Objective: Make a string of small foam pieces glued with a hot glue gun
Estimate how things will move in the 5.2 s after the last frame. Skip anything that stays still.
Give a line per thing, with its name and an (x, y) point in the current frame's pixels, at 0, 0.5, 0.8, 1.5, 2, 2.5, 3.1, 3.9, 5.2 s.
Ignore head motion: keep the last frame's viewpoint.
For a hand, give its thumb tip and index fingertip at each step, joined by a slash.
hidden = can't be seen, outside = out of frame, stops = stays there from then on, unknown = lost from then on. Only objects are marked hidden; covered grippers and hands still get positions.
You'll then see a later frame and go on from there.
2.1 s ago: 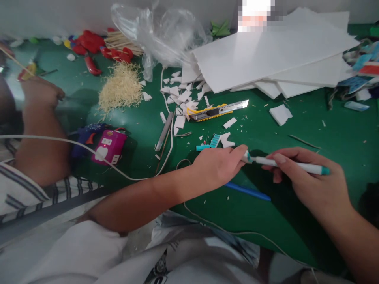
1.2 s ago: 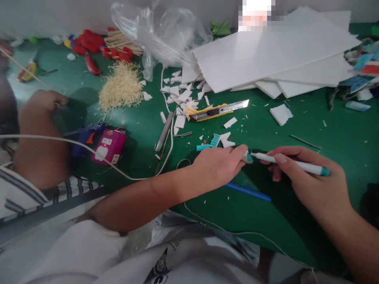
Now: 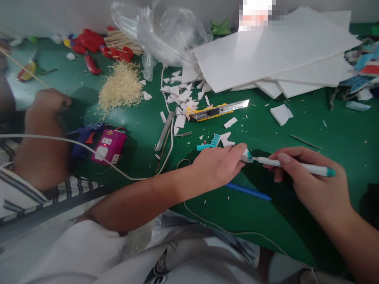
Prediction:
left hand: (240, 163)/(241, 150) (240, 161)/(237, 154) (239, 162)/(235, 155) (250, 171)/(236, 154) (243, 163)/(238, 154) (241, 162)/(238, 148) (237, 160)/(237, 148) stops
right hand: (275, 153)/(272, 161) (272, 154)/(268, 158) (272, 154)/(269, 156) (278, 152)/(274, 154) (278, 153)/(275, 154) (279, 152)/(275, 155) (276, 155)/(273, 159) (275, 154)/(273, 161) (278, 153)/(275, 162)

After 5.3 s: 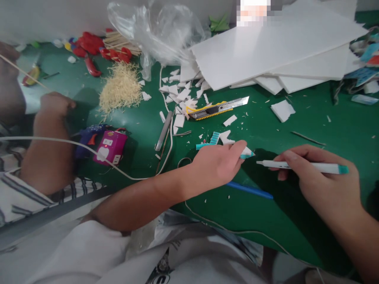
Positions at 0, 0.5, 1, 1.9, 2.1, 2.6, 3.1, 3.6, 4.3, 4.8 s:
left hand: (239, 159)/(240, 148) (239, 159)/(239, 149) (239, 159)/(240, 149) (239, 159)/(240, 149) (239, 159)/(240, 148) (236, 159)/(240, 144) (236, 158)/(239, 150) (249, 168)/(236, 149) (239, 162)/(240, 146) (239, 161)/(232, 153)

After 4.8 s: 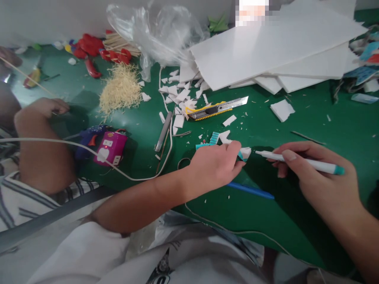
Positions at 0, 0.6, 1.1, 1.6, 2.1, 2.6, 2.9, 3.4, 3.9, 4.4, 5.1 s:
right hand: (280, 151)/(277, 155) (278, 152)/(276, 157) (279, 151)/(276, 157) (281, 150)/(278, 158) (279, 151)/(276, 157) (278, 151)/(275, 158) (276, 151)/(274, 157) (276, 151)/(273, 158) (276, 152)/(272, 159) stops

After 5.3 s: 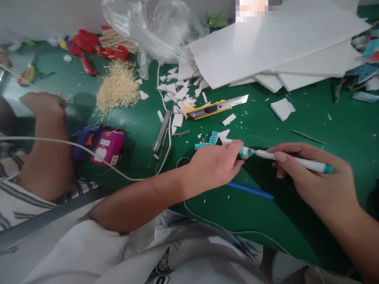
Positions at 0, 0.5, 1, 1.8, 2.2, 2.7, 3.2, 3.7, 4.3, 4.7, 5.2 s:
white marker with teal end: (293, 160) (301, 166) (303, 162) (300, 161) (297, 160) (296, 161) (295, 164) (296, 166) (292, 161) (292, 163) (290, 161)
left hand: (238, 161)/(236, 150) (236, 160)/(237, 150) (242, 162)/(233, 152) (245, 162)/(237, 147) (246, 163)/(239, 150) (243, 161)/(238, 150) stops
right hand: (273, 152)/(271, 156) (278, 151)/(273, 161) (284, 149)/(277, 157) (280, 151)/(274, 154) (278, 150)/(273, 153) (275, 151)/(272, 154) (273, 154)/(270, 158) (273, 151)/(270, 158) (272, 151)/(269, 156) (271, 152)/(267, 156) (267, 153)/(265, 155)

